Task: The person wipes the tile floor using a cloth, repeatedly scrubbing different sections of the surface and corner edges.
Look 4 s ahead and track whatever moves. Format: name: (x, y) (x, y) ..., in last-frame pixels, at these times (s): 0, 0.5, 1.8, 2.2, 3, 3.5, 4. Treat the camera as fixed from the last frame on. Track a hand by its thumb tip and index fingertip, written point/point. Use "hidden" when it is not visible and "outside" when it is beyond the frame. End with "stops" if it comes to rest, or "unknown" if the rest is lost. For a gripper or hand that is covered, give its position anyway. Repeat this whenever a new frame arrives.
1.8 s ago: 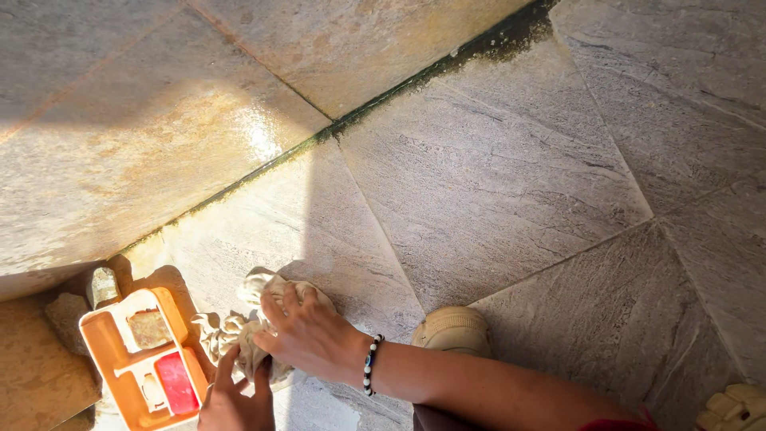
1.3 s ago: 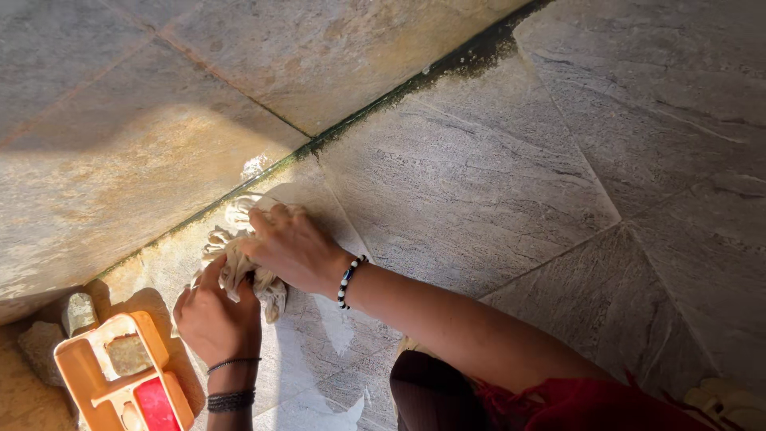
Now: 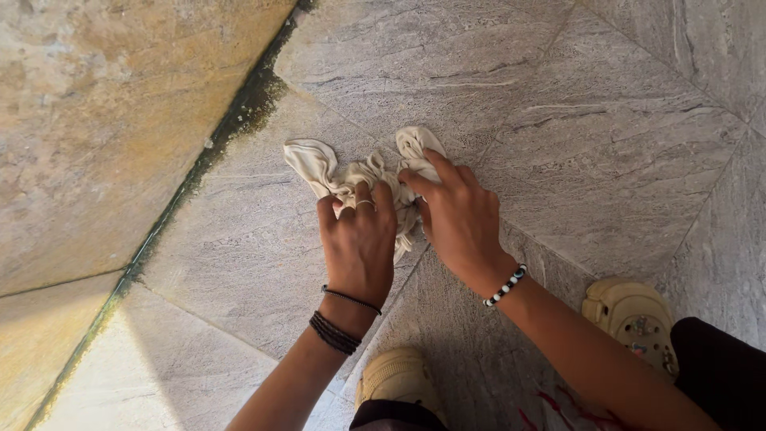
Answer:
off-white cleaning cloth: (369, 182) (351, 120) (345, 210) (318, 158) (305, 161) (281, 285) (231, 168)
left hand: (370, 215)/(373, 192) (346, 135)/(351, 122) (336, 237)/(337, 212) (306, 190)/(308, 165) (295, 191)/(297, 170) (303, 324)/(280, 303) (234, 197)/(235, 186)
right hand: (424, 201)/(406, 173) (404, 123)/(383, 97) (396, 215)/(368, 192) (370, 160)/(340, 139) (363, 146)/(326, 138) (311, 292)/(299, 272) (283, 153)/(257, 147)

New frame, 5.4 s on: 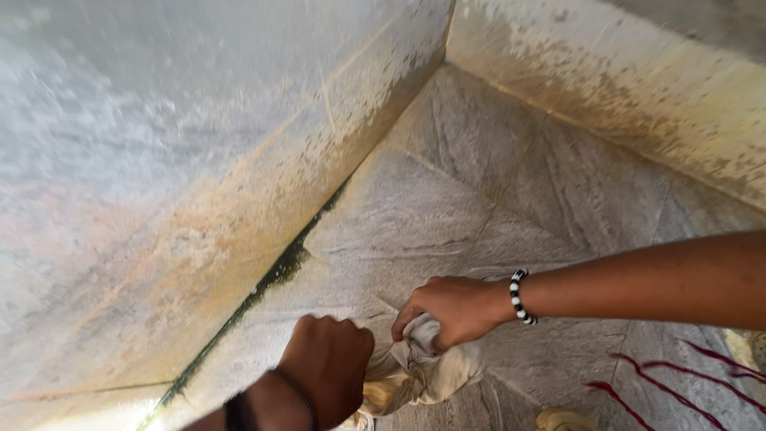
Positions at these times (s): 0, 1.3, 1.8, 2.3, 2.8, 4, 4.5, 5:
off-white cleaning cloth: (409, 374) (409, 242) (414, 231) (423, 238) (409, 217) (407, 206) (424, 288) (409, 218)
left hand: (354, 377)/(349, 363) (403, 273)/(383, 219) (375, 244)/(388, 207) (393, 265)/(413, 221) (377, 234)/(403, 199) (369, 207)/(381, 181) (396, 305)/(421, 294) (375, 223)/(382, 202)
right hand: (440, 354)/(400, 339) (472, 242)/(419, 252) (452, 224)/(394, 200) (470, 254)/(419, 233) (444, 211)/(415, 214) (437, 207)/(409, 200) (475, 301)/(438, 317) (452, 211)/(416, 213)

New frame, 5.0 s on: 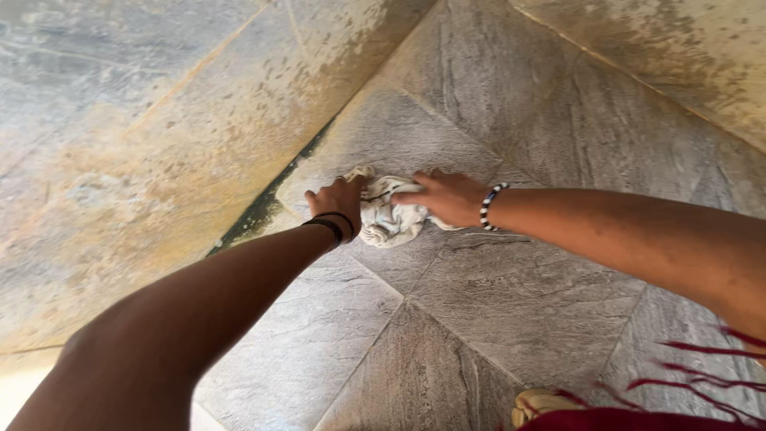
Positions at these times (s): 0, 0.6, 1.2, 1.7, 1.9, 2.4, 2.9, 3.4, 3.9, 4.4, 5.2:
off-white cleaning cloth: (389, 207) (402, 297) (388, 234) (401, 265) (396, 207) (409, 305) (392, 199) (414, 316) (388, 200) (406, 307) (404, 301)
left hand: (350, 212)/(359, 187) (368, 312)/(405, 305) (362, 240)/(380, 223) (372, 277)/(402, 286) (366, 212)/(380, 194) (375, 321)/(406, 326) (357, 211)/(379, 189) (372, 331)/(408, 344) (354, 211)/(382, 196) (366, 316)/(404, 328) (363, 323)/(399, 318)
right hand: (440, 201)/(397, 202) (456, 305)/(418, 317) (440, 246)/(405, 233) (453, 265)/(414, 280) (445, 206)/(408, 203) (450, 323)/(418, 341) (439, 192)/(402, 190) (455, 326)/(427, 342) (435, 208)/(400, 198) (457, 316)/(419, 337) (465, 316)/(420, 335)

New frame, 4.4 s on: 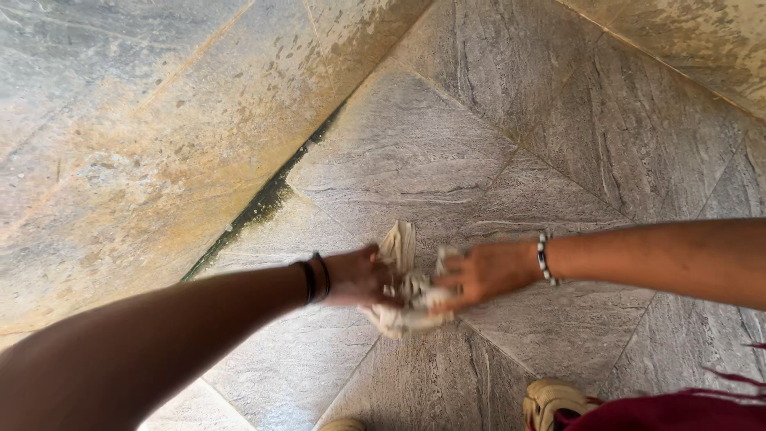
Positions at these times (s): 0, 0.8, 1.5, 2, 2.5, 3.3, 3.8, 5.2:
off-white cleaning cloth: (410, 290) (409, 284) (395, 225) (406, 271) (392, 242) (355, 215) (399, 323) (367, 215)
left hand: (370, 299)/(409, 310) (368, 306)/(404, 302) (361, 236)/(383, 224) (371, 289)/(411, 282) (366, 256)/(402, 245) (317, 233)/(346, 209) (359, 351)/(394, 344) (339, 227)/(352, 208)
right hand: (463, 299)/(424, 319) (471, 299)/(425, 317) (453, 234)/(404, 229) (450, 274)/(409, 270) (451, 251)/(402, 261) (404, 212)/(360, 219) (449, 344)/(418, 358) (426, 212)/(387, 215)

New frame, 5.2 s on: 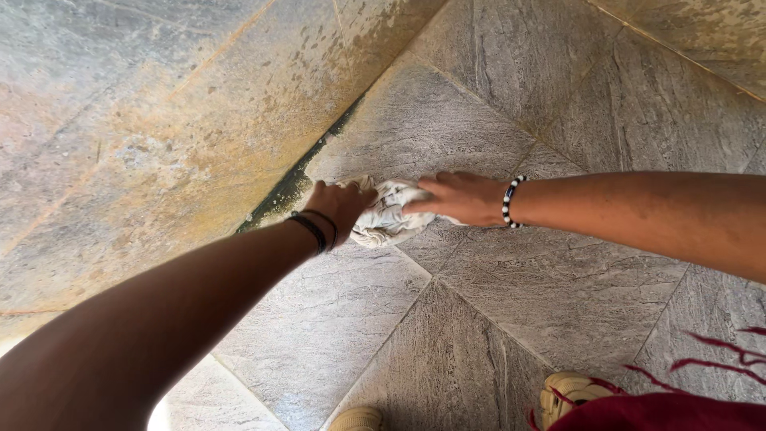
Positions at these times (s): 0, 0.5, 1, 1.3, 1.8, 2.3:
off-white cleaning cloth: (385, 212) (413, 290) (401, 204) (417, 287) (409, 206) (414, 270)
left hand: (357, 223)/(370, 204) (387, 313)/(422, 308) (363, 212)/(390, 192) (379, 306)/(420, 301) (370, 221)/(392, 193) (378, 292)/(413, 273)
right hand: (445, 210)/(405, 213) (471, 298)/(442, 303) (461, 203)/(423, 206) (480, 313)/(442, 321) (465, 194)/(427, 200) (478, 299)/(439, 299)

